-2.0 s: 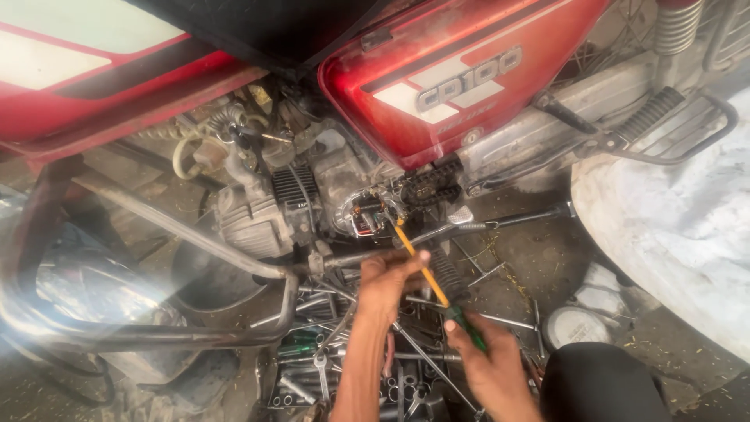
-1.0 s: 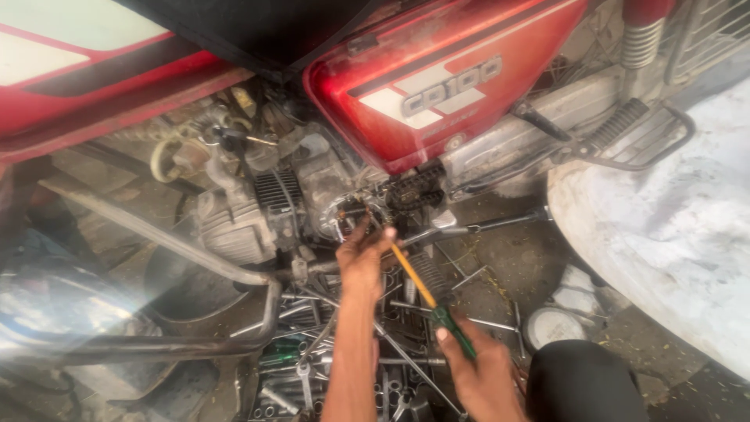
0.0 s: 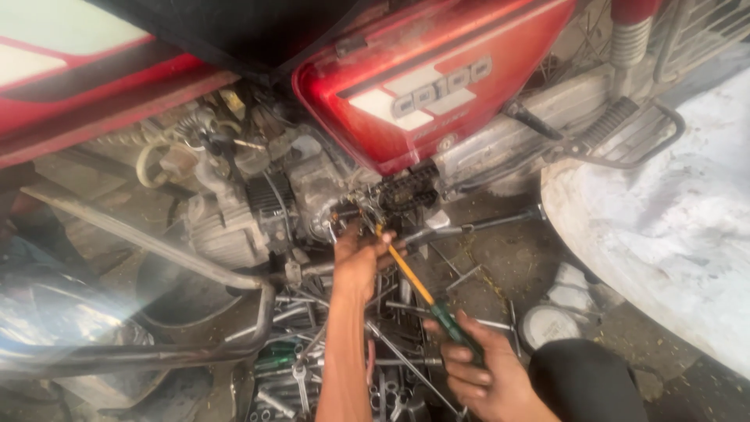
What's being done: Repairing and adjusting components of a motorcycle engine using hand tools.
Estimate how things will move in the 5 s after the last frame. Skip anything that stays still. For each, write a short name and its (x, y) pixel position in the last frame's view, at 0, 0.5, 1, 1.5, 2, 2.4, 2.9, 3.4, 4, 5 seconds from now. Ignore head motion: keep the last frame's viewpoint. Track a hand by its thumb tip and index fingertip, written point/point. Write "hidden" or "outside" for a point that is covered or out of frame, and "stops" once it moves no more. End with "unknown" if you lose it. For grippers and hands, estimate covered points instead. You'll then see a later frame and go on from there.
long screwdriver with yellow shaft and green handle: (420, 286) (417, 291) (417, 288) (418, 288) (412, 289) (414, 284) (410, 285) (413, 287) (402, 298) (392, 288)
left hand: (388, 238)/(359, 223) (391, 237)/(362, 220) (387, 238)/(358, 221) (386, 236)/(359, 220) (384, 234)/(355, 220) (349, 234)/(339, 223) (349, 243)/(337, 222) (350, 238)/(342, 223) (352, 243)/(341, 225) (360, 216)/(362, 210)
right hand: (455, 321)/(433, 328) (436, 329)/(439, 327) (441, 334)/(445, 321) (455, 323)/(428, 330) (439, 323)/(420, 339) (434, 323)/(438, 309) (428, 327)/(434, 307) (431, 328)/(435, 307) (431, 343)/(433, 320) (391, 329)/(375, 324)

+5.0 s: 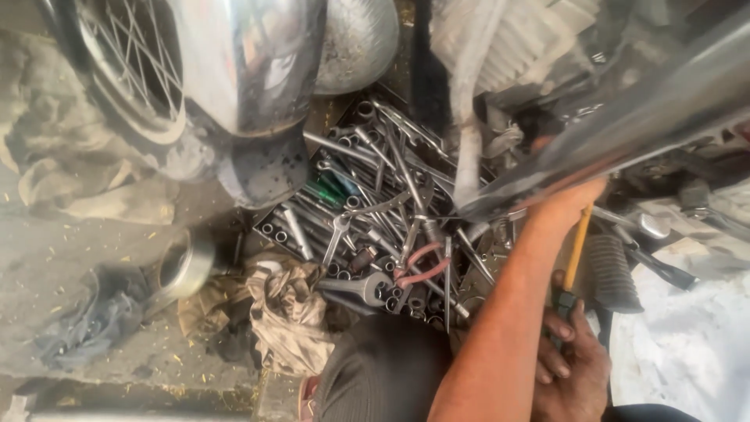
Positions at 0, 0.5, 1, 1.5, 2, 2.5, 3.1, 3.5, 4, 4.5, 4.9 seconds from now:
long screwdriver with yellow shaft and green handle: (573, 260) (569, 252) (581, 250) (586, 250) (588, 256) (589, 267) (608, 264) (606, 264) (613, 278) (608, 275) (607, 274)
left hand: (579, 161)/(575, 155) (551, 173)/(546, 168) (508, 180)/(503, 174) (589, 143)/(578, 140) (584, 155)/(580, 153) (587, 181)/(584, 139) (587, 180)/(586, 139) (589, 182)/(589, 142) (629, 199)/(599, 147) (643, 203)/(600, 151) (638, 203)/(598, 152)
right hand: (583, 306)/(558, 285) (580, 300)/(555, 288) (576, 301)/(573, 282) (580, 292)/(582, 275) (592, 300)/(586, 281) (592, 331)/(601, 304) (618, 338)/(644, 312) (614, 338)/(636, 312) (630, 333)/(608, 307) (620, 346)/(586, 317) (593, 345)/(589, 322)

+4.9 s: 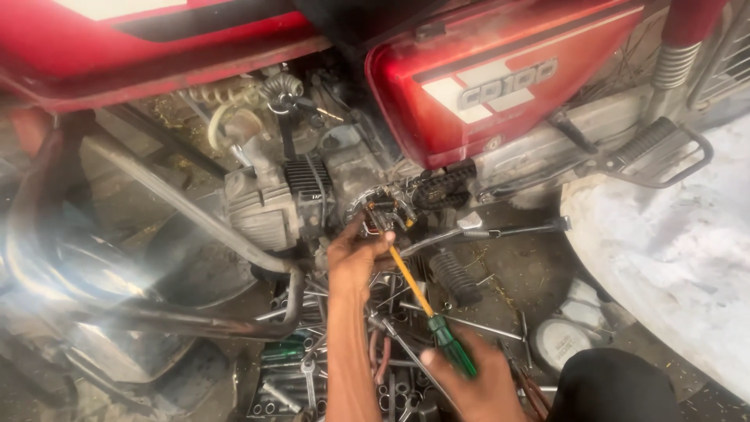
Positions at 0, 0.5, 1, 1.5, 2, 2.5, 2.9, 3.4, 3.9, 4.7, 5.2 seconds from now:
long screwdriver with yellow shaft and green handle: (416, 290) (411, 288) (412, 295) (423, 295) (414, 296) (415, 293) (415, 290) (406, 289) (409, 296) (390, 289) (414, 310)
left hand: (391, 237)/(364, 215) (385, 235)/(362, 214) (389, 236)/(362, 216) (388, 241)/(368, 216) (387, 243)/(371, 219) (383, 243)/(365, 218) (410, 267)/(447, 286) (372, 232)/(363, 215) (375, 234)/(368, 219) (395, 311)/(423, 341) (431, 310)/(453, 329)
right hand: (429, 351)/(438, 327) (436, 343)/(433, 333) (452, 333)/(437, 321) (439, 338)/(447, 313) (431, 340)/(432, 304) (439, 332)/(443, 302) (430, 332)/(429, 306) (425, 341)/(428, 312) (430, 353)/(436, 313) (406, 328)/(421, 332) unknown

